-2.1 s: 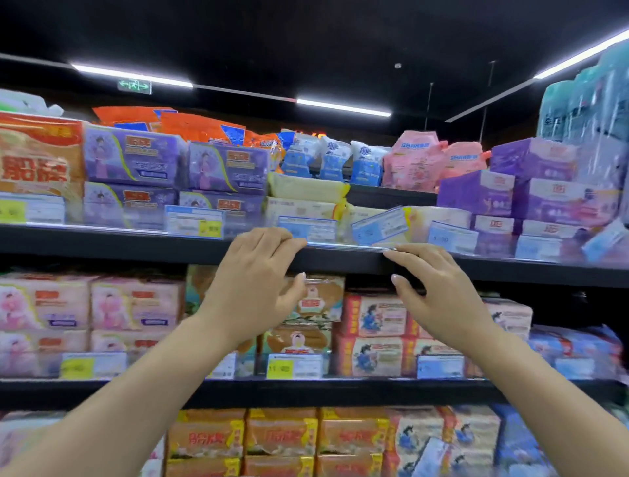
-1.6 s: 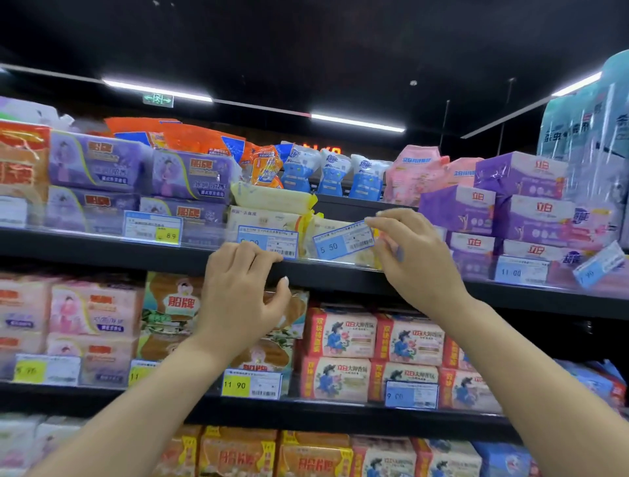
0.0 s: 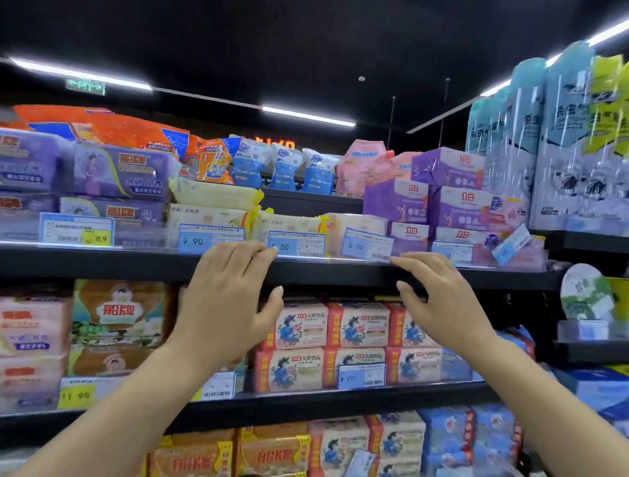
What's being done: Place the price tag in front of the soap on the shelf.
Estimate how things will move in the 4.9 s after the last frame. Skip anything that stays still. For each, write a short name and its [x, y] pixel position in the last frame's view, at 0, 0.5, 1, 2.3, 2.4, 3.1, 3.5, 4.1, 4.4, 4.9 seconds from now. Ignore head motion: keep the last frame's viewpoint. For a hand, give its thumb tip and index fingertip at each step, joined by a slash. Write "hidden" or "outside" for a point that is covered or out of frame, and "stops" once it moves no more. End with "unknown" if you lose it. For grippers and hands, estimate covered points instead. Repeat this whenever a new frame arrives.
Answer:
blue 7.90 price tag: [511, 245] [511, 245] [511, 245] [511, 245] [511, 245] [507, 244] [509, 249] [519, 256] [518, 258] [531, 259]
left hand: [278, 288]/[268, 253] [347, 286]/[336, 260] [352, 285]/[335, 262] [367, 301]/[350, 264] [396, 300]/[381, 263] [494, 294]/[476, 269] [501, 295]/[479, 271] [507, 294]/[479, 272] [509, 295]/[478, 273] [494, 303]/[476, 272]
right hand: [401, 283]/[394, 260] [428, 271]/[417, 254] [399, 239]/[383, 227] [452, 276]/[439, 257] [477, 279]/[462, 261] [542, 238]/[529, 220] [533, 236]/[517, 229] [538, 260]/[527, 243] [533, 264]/[524, 247] [570, 274]/[558, 249]

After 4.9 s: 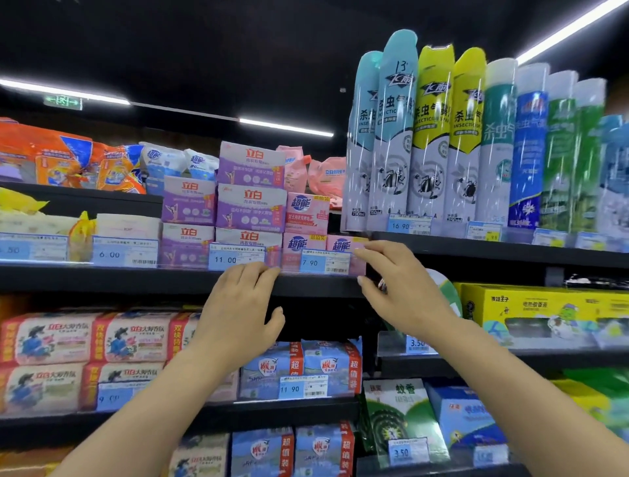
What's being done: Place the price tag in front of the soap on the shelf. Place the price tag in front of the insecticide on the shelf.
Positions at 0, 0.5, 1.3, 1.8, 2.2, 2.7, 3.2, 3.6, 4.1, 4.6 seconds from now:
left hand: [277, 313]/[271, 278] [361, 290]/[356, 253] [612, 312]/[579, 279] outside/[625, 275] outside outside outside outside outside outside
right hand: [363, 279]/[357, 252] [443, 294]/[438, 266] outside outside outside outside outside outside outside outside

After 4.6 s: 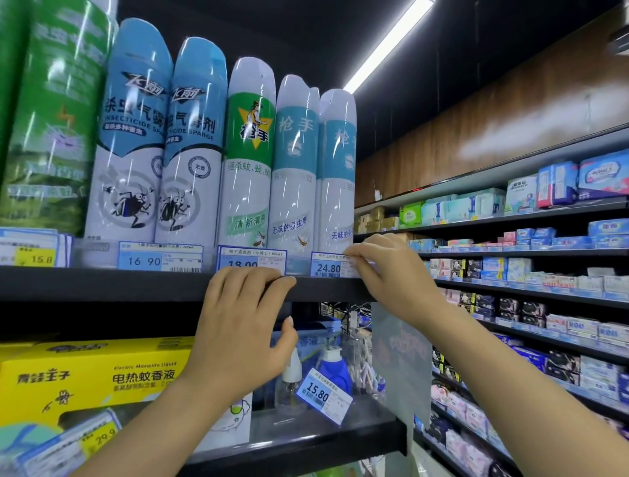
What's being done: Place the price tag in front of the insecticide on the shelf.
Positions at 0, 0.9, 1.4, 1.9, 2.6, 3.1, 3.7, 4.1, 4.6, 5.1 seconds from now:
blue 15.80 price tag: [324, 396] [325, 393] [325, 394] [313, 402] [303, 404] [304, 404] [305, 411] [314, 416] stops
left hand: [285, 319]/[284, 284] [266, 473]/[274, 415] outside/[248, 457] outside/[247, 455] outside/[244, 457] outside/[244, 458] outside/[246, 457] outside/[198, 470] outside outside
right hand: [354, 256]/[346, 253] [338, 406]/[327, 374] [347, 414]/[340, 378] [343, 392]/[323, 386] [338, 396]/[317, 385] [334, 389]/[312, 378] [341, 403]/[319, 386] [322, 406]/[309, 382] [148, 450]/[128, 423] [106, 415]/[101, 399]

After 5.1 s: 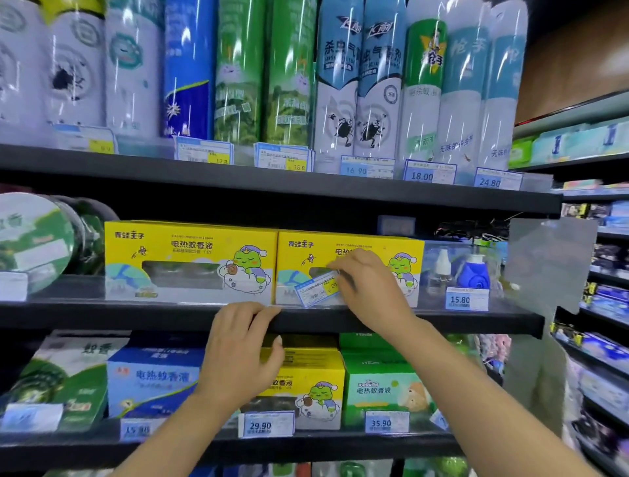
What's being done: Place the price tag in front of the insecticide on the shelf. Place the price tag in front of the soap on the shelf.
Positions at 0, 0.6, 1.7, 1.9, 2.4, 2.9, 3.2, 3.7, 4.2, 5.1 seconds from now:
left hand: [277, 336]/[273, 310] [278, 338]/[274, 310] [173, 348]/[180, 326] [121, 355]/[123, 325] outside outside outside outside unknown
right hand: [337, 271]/[329, 263] [344, 286]/[337, 278] [272, 325]/[266, 308] [216, 329]/[208, 309] [57, 332]/[52, 311] outside outside outside outside outside

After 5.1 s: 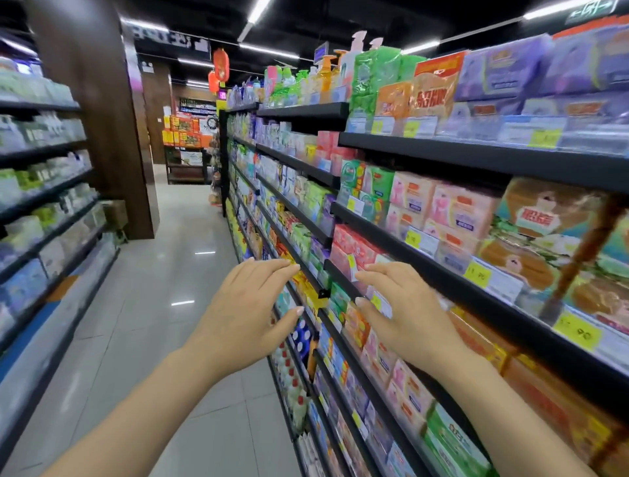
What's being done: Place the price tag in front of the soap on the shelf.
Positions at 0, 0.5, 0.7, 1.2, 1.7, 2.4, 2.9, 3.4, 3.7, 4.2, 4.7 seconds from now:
left hand: [302, 308]/[297, 268] [233, 225]/[237, 203] [213, 208]/[218, 191] [211, 185]/[214, 174] [213, 176]/[215, 168] [210, 175]/[214, 171] [230, 175]/[233, 171] [245, 177]/[250, 174] [250, 178]/[256, 174] stops
right hand: [361, 302]/[357, 277] [270, 225]/[271, 210] [250, 208]/[250, 194] [240, 185]/[240, 176] [234, 174]/[233, 167] [230, 179]/[231, 173] [246, 176]/[248, 173] [252, 173]/[256, 172] [256, 172]/[260, 170] [260, 173]/[261, 169] [261, 173]/[261, 170]

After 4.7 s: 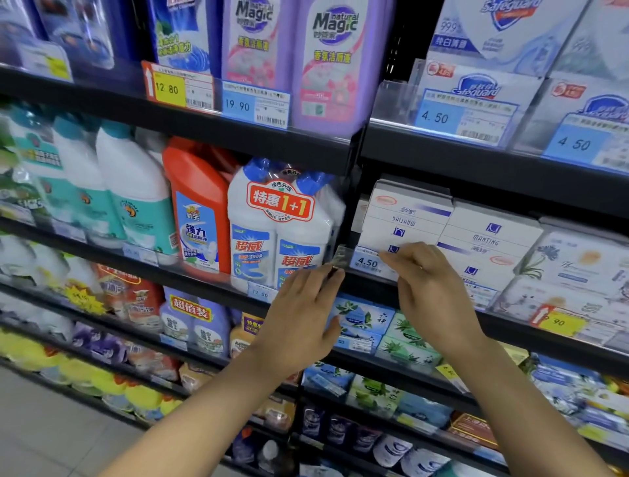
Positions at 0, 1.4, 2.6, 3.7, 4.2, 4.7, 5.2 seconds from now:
left hand: [338, 313]/[334, 276] [483, 352]/[473, 312] outside outside outside outside outside
right hand: [410, 274]/[389, 253] [618, 376]/[605, 341] outside outside outside outside outside

